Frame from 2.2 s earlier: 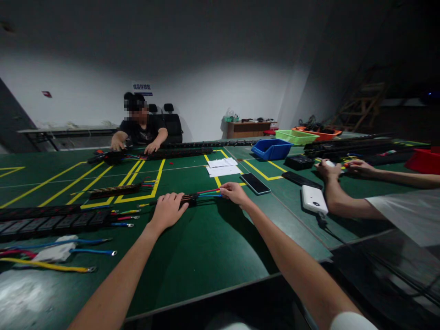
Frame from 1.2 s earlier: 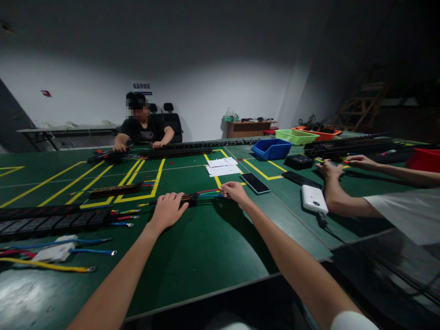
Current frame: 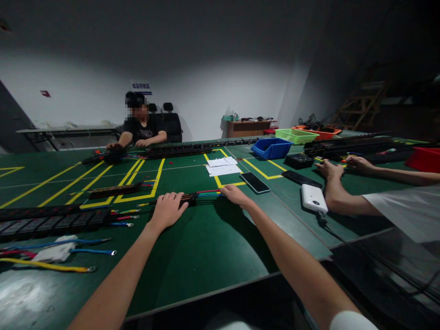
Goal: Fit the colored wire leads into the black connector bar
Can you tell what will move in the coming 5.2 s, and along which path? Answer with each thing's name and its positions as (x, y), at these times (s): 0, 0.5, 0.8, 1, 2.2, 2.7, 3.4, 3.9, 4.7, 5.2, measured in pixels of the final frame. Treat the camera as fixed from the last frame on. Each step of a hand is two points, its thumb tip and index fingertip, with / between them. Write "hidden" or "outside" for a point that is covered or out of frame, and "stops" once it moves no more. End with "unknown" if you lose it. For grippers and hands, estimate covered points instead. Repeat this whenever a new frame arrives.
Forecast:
left hand: (188, 202)/(184, 194) (188, 202)/(185, 194) (188, 201)/(184, 194) (188, 201)/(185, 194) (188, 202)/(184, 194) (188, 202)/(184, 194) (188, 202)/(184, 194) (187, 202)/(184, 195) (188, 201)/(184, 192) (203, 197)/(198, 190)
right hand: (222, 190)/(225, 195) (222, 188)/(222, 191) (222, 191)/(224, 196) (222, 190)/(226, 196) (221, 189)/(224, 195) (222, 188)/(223, 194) (220, 189)/(222, 192) (221, 186)/(221, 186) stops

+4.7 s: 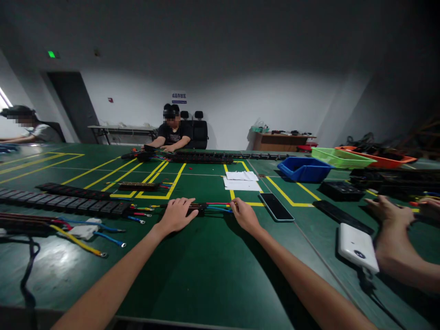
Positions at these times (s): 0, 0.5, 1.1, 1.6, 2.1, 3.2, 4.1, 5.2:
left hand: (198, 210)/(196, 200) (213, 210)/(210, 201) (209, 209)/(208, 200) (209, 209)/(207, 200) (209, 209)/(208, 201) (207, 209)/(207, 203) (211, 209)/(208, 204) (210, 207)/(208, 205)
right hand: (231, 203)/(231, 205) (235, 202)/(233, 204) (234, 204)/(232, 204) (233, 207)/(229, 199) (230, 210)/(229, 192) (231, 221)/(227, 197) (233, 211)/(231, 208) (230, 209)/(230, 209)

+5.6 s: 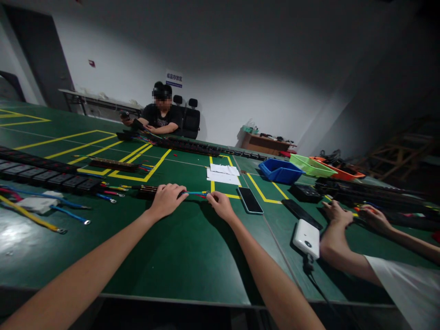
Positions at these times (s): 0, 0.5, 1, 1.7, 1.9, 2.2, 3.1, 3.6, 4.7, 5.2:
right hand: (207, 195)/(208, 200) (209, 196)/(207, 195) (209, 198)/(207, 193) (216, 188)/(211, 194) (215, 188)/(209, 198) (221, 186)/(213, 197) (224, 187)/(215, 199) (222, 187)/(215, 199) stops

